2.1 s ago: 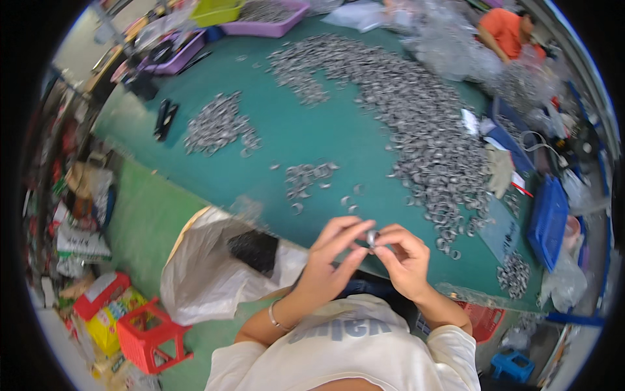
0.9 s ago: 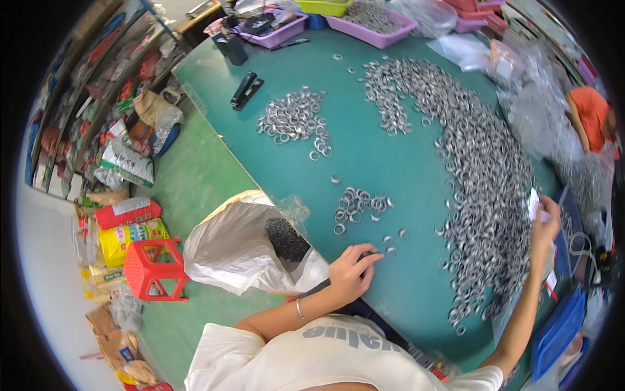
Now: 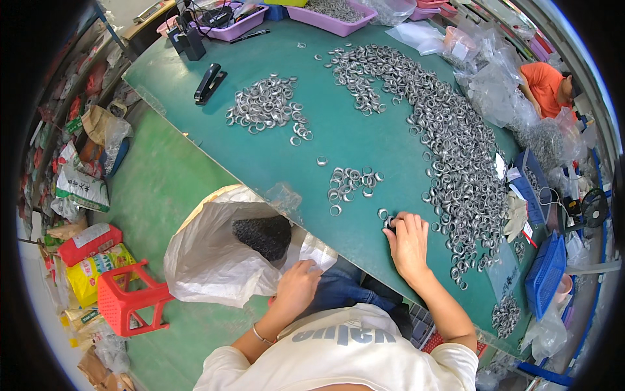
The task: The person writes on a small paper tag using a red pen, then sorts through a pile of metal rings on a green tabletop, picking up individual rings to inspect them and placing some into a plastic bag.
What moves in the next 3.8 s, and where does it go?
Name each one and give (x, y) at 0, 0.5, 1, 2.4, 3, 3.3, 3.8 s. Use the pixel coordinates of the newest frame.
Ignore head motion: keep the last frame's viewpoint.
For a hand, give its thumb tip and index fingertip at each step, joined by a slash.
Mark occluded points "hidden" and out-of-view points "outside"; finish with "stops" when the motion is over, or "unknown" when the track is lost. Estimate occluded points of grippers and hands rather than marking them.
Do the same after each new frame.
small bunch of metal rings: (369, 181) (369, 181) (369, 181) (365, 180) (308, 237) hidden hidden
right hand: (388, 232)/(393, 225) (325, 244)/(326, 231) (375, 196)/(381, 193) (366, 187)/(371, 181) (316, 237)/(317, 227) (377, 181)/(382, 175) (369, 184)/(372, 178)

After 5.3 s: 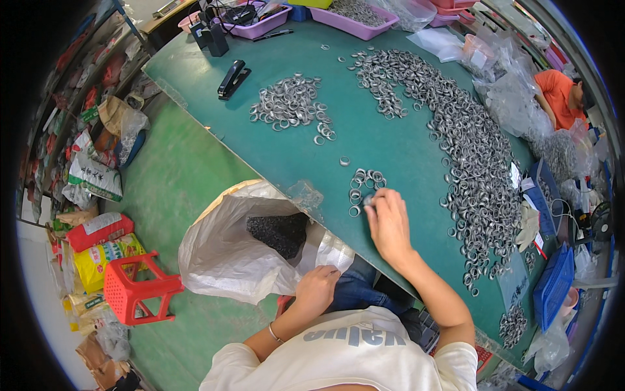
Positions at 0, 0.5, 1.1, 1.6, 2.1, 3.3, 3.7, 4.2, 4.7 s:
red pen: (540, 251) (540, 251) (544, 254) (556, 246) (572, 289) (469, 255) (455, 243) (453, 238) (451, 238)
small white paper tag: (538, 240) (538, 240) (538, 240) (538, 240) (532, 245) (406, 246) (401, 247) stops
white woven sack: (253, 244) (257, 241) (270, 242) stops
left hand: (334, 280)/(338, 275) (331, 279)/(335, 274) (371, 259)/(381, 245) (522, 236)/(529, 230) (525, 245)/(529, 232) (392, 262)/(400, 245) (391, 271)/(403, 259) stops
right hand: (364, 211)/(369, 205) (387, 243)/(388, 235) (540, 265)/(542, 259) (545, 248)/(549, 247) (562, 285)/(565, 285) (435, 240)/(432, 238) (422, 239)/(424, 249) (419, 239)/(423, 249) (417, 239)/(422, 249)

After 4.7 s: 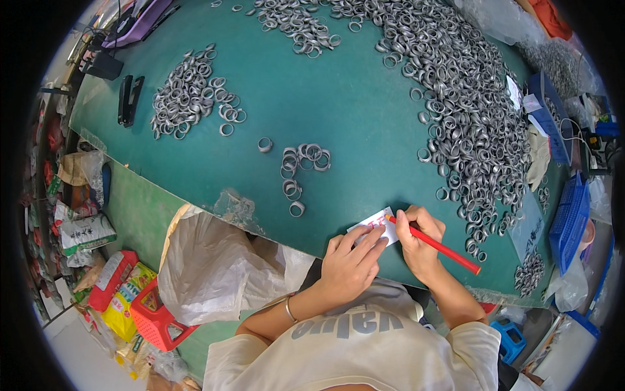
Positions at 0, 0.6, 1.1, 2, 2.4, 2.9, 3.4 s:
red pen: (434, 244) (442, 239) (437, 242) (441, 237) (450, 224) (468, 264) (511, 264)
small white paper tag: (374, 230) (376, 229) (375, 229) (376, 229) (379, 229) (378, 235) (501, 226)
left hand: (369, 258)/(383, 241) (369, 257)/(384, 241) (369, 257)/(384, 241) (369, 256)/(383, 241) (371, 251)/(384, 235) (370, 237)/(369, 213) (452, 248)/(460, 213)
right hand: (396, 213)/(405, 223) (401, 210)/(408, 220) (397, 211)/(405, 221) (407, 206)/(411, 220) (417, 197)/(416, 214) (448, 236)/(434, 228) (510, 225)/(505, 222)

